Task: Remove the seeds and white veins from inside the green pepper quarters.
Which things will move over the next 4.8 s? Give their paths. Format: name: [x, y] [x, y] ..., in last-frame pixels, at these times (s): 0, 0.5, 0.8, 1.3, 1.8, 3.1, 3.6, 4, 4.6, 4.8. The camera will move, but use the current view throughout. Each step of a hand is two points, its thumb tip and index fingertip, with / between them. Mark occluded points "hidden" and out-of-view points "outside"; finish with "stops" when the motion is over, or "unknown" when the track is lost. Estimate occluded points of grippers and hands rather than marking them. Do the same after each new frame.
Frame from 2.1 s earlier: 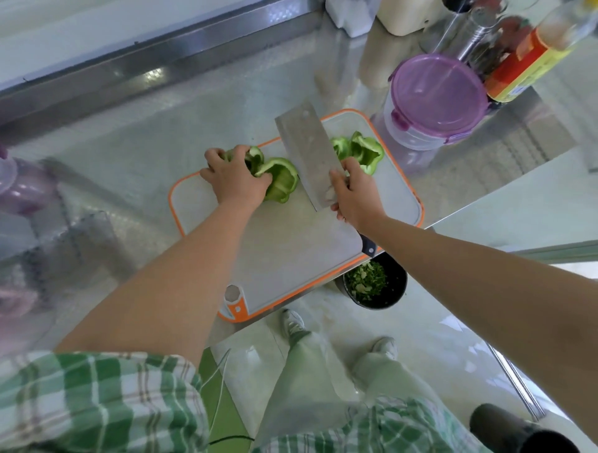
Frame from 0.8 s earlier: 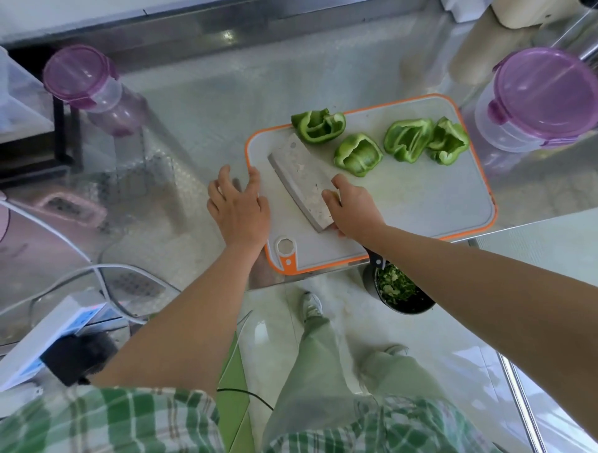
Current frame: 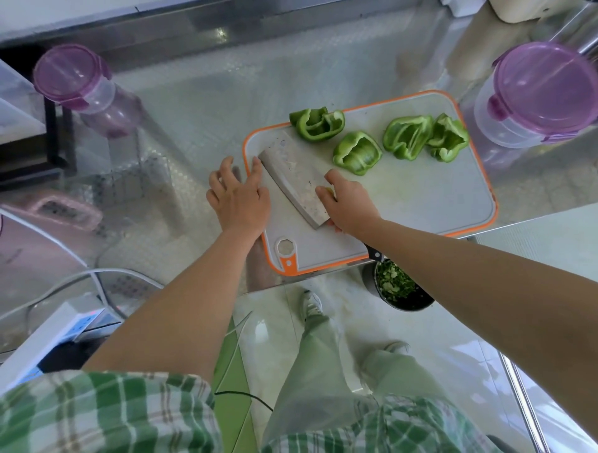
cleaver with black handle: [302, 185] [306, 192] [336, 196] [480, 280] [579, 309] [529, 323] [530, 322] [526, 306] [533, 302] [519, 298]
left hand: [254, 186]/[253, 158] [270, 195]/[262, 167] [297, 197]/[290, 165] [441, 279]/[428, 246] [523, 318]/[511, 299] [517, 289]/[515, 298] [525, 289]/[515, 304] [522, 282]/[513, 289] [534, 282]/[516, 284] [520, 274]/[509, 280]
right hand: [321, 185]/[325, 184] [324, 194]/[327, 190] [357, 198]/[358, 190] [505, 286]/[505, 283] outside/[597, 316] [589, 313]/[573, 295] [541, 301]/[536, 287] [534, 299]/[521, 297] [568, 276]/[509, 288] [581, 275]/[521, 282]

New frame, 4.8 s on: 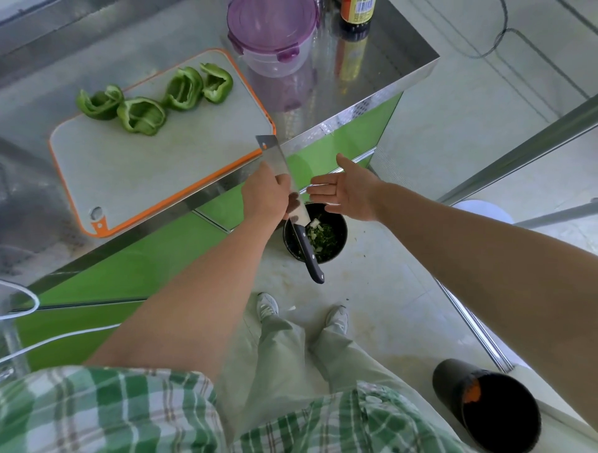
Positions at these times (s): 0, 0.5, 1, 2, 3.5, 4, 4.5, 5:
cleaver with black handle: [291, 193] [287, 186] [232, 149] [148, 30] [182, 47] [188, 59] [194, 67] [188, 63]
green pepper quarter: [142, 116] [142, 116] [142, 116] [128, 146] [109, 151] stops
green pepper quarter: [183, 89] [183, 89] [183, 89] [183, 89] [151, 108] [120, 111] stops
green pepper quarter: [217, 83] [217, 83] [217, 83] [217, 83] [217, 83] [196, 110] [156, 115] [153, 120]
left hand: [278, 172]/[276, 180] [272, 166]/[271, 171] [208, 119]/[218, 139] [123, 127]/[128, 120] [167, 126]/[142, 103] [190, 130]/[178, 117] [140, 106]/[140, 115] [160, 84]/[166, 85]
right hand: [336, 158]/[313, 184] [318, 164]/[306, 179] [246, 165]/[241, 161] [168, 53]/[175, 69] [199, 63]/[201, 69] [201, 76]/[197, 75] [213, 79]/[211, 83] [209, 75]/[209, 82]

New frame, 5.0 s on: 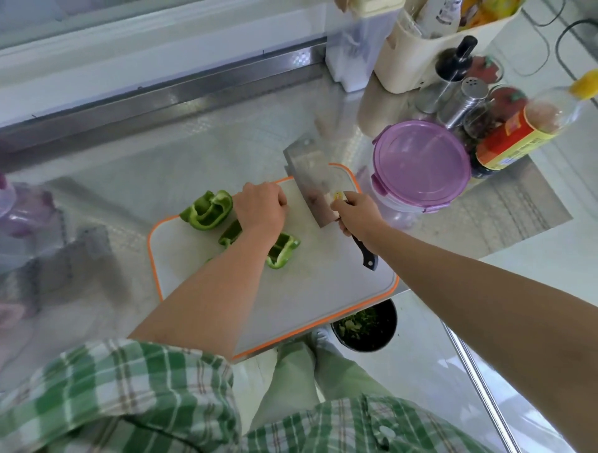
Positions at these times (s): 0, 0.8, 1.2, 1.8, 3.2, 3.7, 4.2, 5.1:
cleaver with black handle: [318, 187] [297, 168] [288, 171] [300, 173] [479, 340] [495, 329] [369, 280] [317, 215]
green pepper quarter: [282, 250] [282, 250] [282, 250] [282, 250] [282, 250] [282, 250] [282, 250] [302, 255]
left hand: [279, 199]/[284, 199] [222, 175]/[219, 177] [230, 180]/[229, 183] [243, 170]/[233, 178] [425, 338]/[411, 340] [430, 332]/[424, 331] [309, 300]/[303, 287] [308, 252]/[296, 257]
right hand: [337, 203]/[336, 211] [314, 183]/[315, 197] [309, 189]/[309, 196] [320, 188]/[321, 198] [494, 365]/[499, 388] [519, 358]/[502, 361] [391, 297]/[399, 316] [336, 223]/[335, 238]

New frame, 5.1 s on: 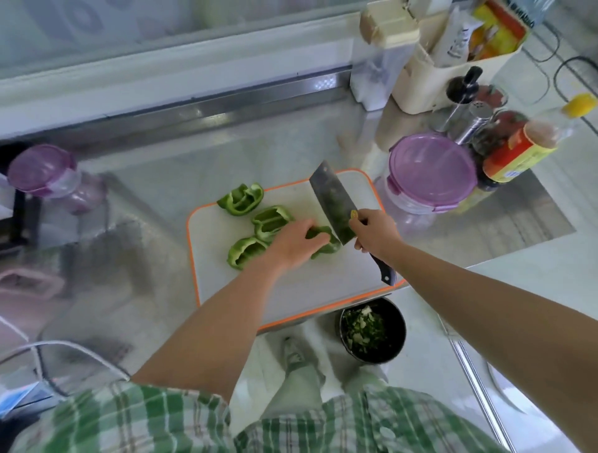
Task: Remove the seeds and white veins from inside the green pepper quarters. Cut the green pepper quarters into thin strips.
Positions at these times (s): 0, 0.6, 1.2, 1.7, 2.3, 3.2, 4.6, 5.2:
cleaver with black handle: [337, 207] [309, 195] [308, 196] [330, 195] [351, 210] [338, 208] [333, 205] [324, 207]
green pepper quarter: [247, 252] [247, 252] [247, 252] [257, 230] [339, 232] [330, 231] [327, 233] [324, 235]
green pepper quarter: [322, 240] [216, 226] hidden hidden [228, 251] stops
left hand: [328, 237]/[317, 241] [227, 239]/[216, 233] [245, 259]/[235, 241] [266, 221]/[248, 226] [347, 250]/[329, 218] [343, 243]/[320, 221] stops
right hand: [354, 215]/[352, 229] [321, 208]/[319, 216] [320, 209]/[318, 217] [345, 208]/[341, 216] [364, 236]/[369, 236] [360, 230]/[358, 223] [353, 229]/[354, 227] [348, 236]/[347, 228]

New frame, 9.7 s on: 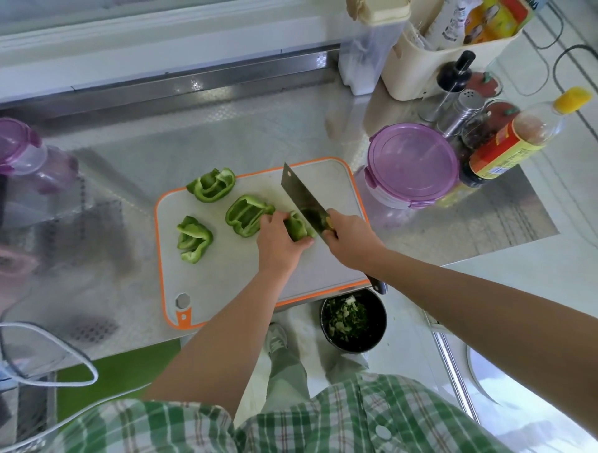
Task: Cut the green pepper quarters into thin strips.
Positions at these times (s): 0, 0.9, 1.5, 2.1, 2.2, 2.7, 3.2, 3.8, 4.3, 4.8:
cleaver with black handle: [306, 202] [296, 201] [302, 202] [295, 195] [302, 191] [303, 205] [305, 193] [294, 203] stops
left hand: [313, 237]/[289, 216] [313, 238]/[291, 219] [312, 238]/[291, 218] [310, 238]/[290, 218] [308, 239]/[289, 218] [310, 238]/[292, 217] [308, 238]/[291, 217] [309, 241]/[294, 220] [305, 240]/[291, 221] [295, 235]/[284, 219]
right hand: [327, 228]/[328, 224] [320, 232]/[320, 227] [323, 230]/[325, 229] [316, 225]/[317, 216] [318, 221]/[321, 217] [323, 234]/[327, 235] [322, 223]/[325, 224] [317, 233]/[319, 231] [318, 237]/[323, 240] [315, 231]/[320, 232]

